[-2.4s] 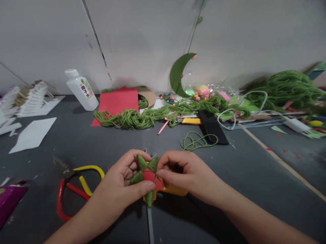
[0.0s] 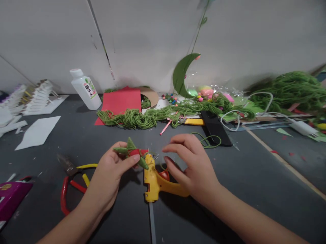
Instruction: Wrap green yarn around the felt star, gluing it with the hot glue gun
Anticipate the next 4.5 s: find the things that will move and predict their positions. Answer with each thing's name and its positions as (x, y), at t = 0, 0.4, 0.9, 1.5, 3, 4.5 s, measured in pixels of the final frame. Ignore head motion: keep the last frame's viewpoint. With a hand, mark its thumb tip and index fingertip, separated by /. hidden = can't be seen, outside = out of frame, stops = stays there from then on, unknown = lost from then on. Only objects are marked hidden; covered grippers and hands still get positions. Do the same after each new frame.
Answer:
red star wrapped in green yarn: (133, 152) (120, 140) (112, 134) (128, 147) (129, 147) (140, 158)
yellow hot glue gun: (155, 182) (152, 179) (157, 181) (173, 161) (174, 162) (149, 202)
left hand: (141, 153)/(132, 149) (128, 141)/(119, 139) (120, 135)/(115, 134) (134, 148)/(129, 148) (135, 148)/(130, 147) (145, 160)/(141, 160)
right hand: (167, 160)/(161, 159) (167, 189)/(154, 177) (157, 200)/(157, 191) (160, 169)/(158, 157) (162, 169)/(159, 161) (157, 175)/(156, 176)

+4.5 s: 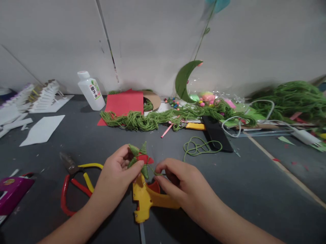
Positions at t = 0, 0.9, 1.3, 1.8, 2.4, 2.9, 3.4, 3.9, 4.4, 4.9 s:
red star wrapped in green yarn: (141, 159) (156, 176) (155, 175) (156, 175) (154, 170) (155, 171) (143, 170) (146, 173) (126, 148) (123, 144)
yellow hot glue gun: (145, 197) (145, 197) (145, 197) (145, 197) (145, 197) (145, 197) (145, 197) (145, 197) (143, 196) (153, 189)
left hand: (146, 161)/(142, 161) (160, 176)/(157, 170) (159, 176)/(155, 170) (160, 176)/(155, 171) (157, 171)/(156, 163) (154, 167)/(161, 169) (149, 164)/(149, 169) (152, 173)/(151, 174) (134, 144)/(134, 146) (130, 142)/(129, 143)
right hand: (157, 177)/(156, 178) (167, 167)/(168, 173) (167, 164)/(164, 164) (168, 171)/(167, 164) (168, 167)/(163, 166) (169, 168)/(170, 178) (161, 176)/(155, 178) (160, 184)/(157, 190) (157, 195)/(152, 191) (162, 200)/(160, 190)

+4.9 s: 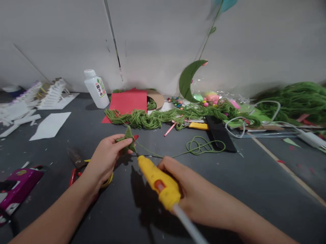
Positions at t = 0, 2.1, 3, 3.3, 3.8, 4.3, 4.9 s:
red star wrapped in green yarn: (128, 140) (138, 147) (132, 142) (131, 142) (150, 163) (152, 164) (153, 168)
yellow hot glue gun: (158, 183) hidden (172, 168) (150, 182) (156, 189) stops
left hand: (136, 138)/(134, 139) (142, 146)/(140, 148) (138, 140)/(135, 140) (136, 138)/(134, 139) (156, 159)/(155, 161) (158, 160)/(155, 162) (158, 168)/(154, 170)

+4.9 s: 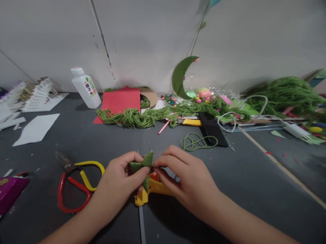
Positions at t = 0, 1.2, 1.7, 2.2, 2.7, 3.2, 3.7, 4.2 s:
red star wrapped in green yarn: (145, 167) (146, 167) (147, 170) (146, 167) (147, 170) (127, 144) (127, 142) (123, 132)
left hand: (150, 167)/(146, 170) (151, 165)/(150, 166) (154, 169)/(152, 164) (154, 170)/(152, 176) (155, 179)/(153, 180) (135, 147)/(136, 149) (135, 145)/(133, 147) (134, 136)/(131, 137)
right hand: (158, 167)/(154, 170) (158, 165)/(156, 168) (160, 168)/(160, 177) (166, 182)/(155, 173) (163, 163)/(158, 165) (153, 175)/(157, 182) (154, 173)/(161, 180) (166, 193)/(158, 184)

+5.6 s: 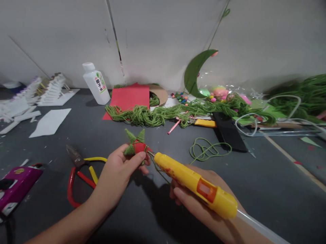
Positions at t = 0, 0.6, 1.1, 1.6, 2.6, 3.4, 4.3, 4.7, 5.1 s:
red star wrapped in green yarn: (139, 147) (140, 147) (140, 148) (140, 149) (141, 148) (141, 149) (131, 136) (147, 140) (173, 164)
yellow hot glue gun: (195, 186) (195, 186) (195, 185) (195, 184) (193, 183) (192, 181) (181, 180) (162, 187) (171, 196)
left hand: (146, 151)/(146, 154) (147, 152)/(146, 154) (148, 152)/(147, 155) (148, 152)/(147, 155) (148, 152)/(146, 155) (149, 153)/(146, 155) (134, 142)/(135, 139) (153, 147)/(148, 144) (172, 166)/(167, 142)
right hand: (175, 186)/(181, 197) (174, 184)/(185, 198) (174, 183)/(187, 200) (175, 182)/(186, 200) (173, 181)/(183, 198) (172, 179)/(187, 198) (180, 185)/(176, 184) (178, 195)/(162, 179) (192, 185)/(187, 160)

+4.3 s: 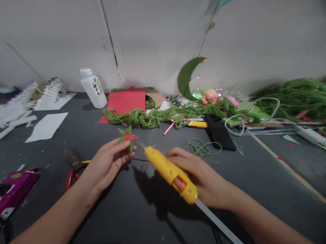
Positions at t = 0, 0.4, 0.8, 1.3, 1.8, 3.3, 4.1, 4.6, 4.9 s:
red star wrapped in green yarn: (128, 138) (141, 141) (165, 162) (155, 162) (155, 169) (155, 170) (155, 180) (151, 170) (149, 165)
yellow hot glue gun: (172, 175) (156, 183) (163, 189) stops
left hand: (131, 143)/(132, 140) (147, 147)/(143, 144) (164, 163)/(160, 143) (154, 159)/(152, 160) (159, 166)/(153, 170) (163, 169)/(163, 166) (163, 180)/(162, 181) (162, 169)/(160, 164) (156, 162)/(157, 163)
right hand: (172, 181)/(169, 180) (171, 190)/(156, 176) (181, 178)/(177, 157) (171, 170)/(172, 168) (171, 182)/(166, 186) (172, 178)/(165, 179) (173, 183)/(168, 185) (169, 179)/(164, 181) (169, 168)/(163, 170)

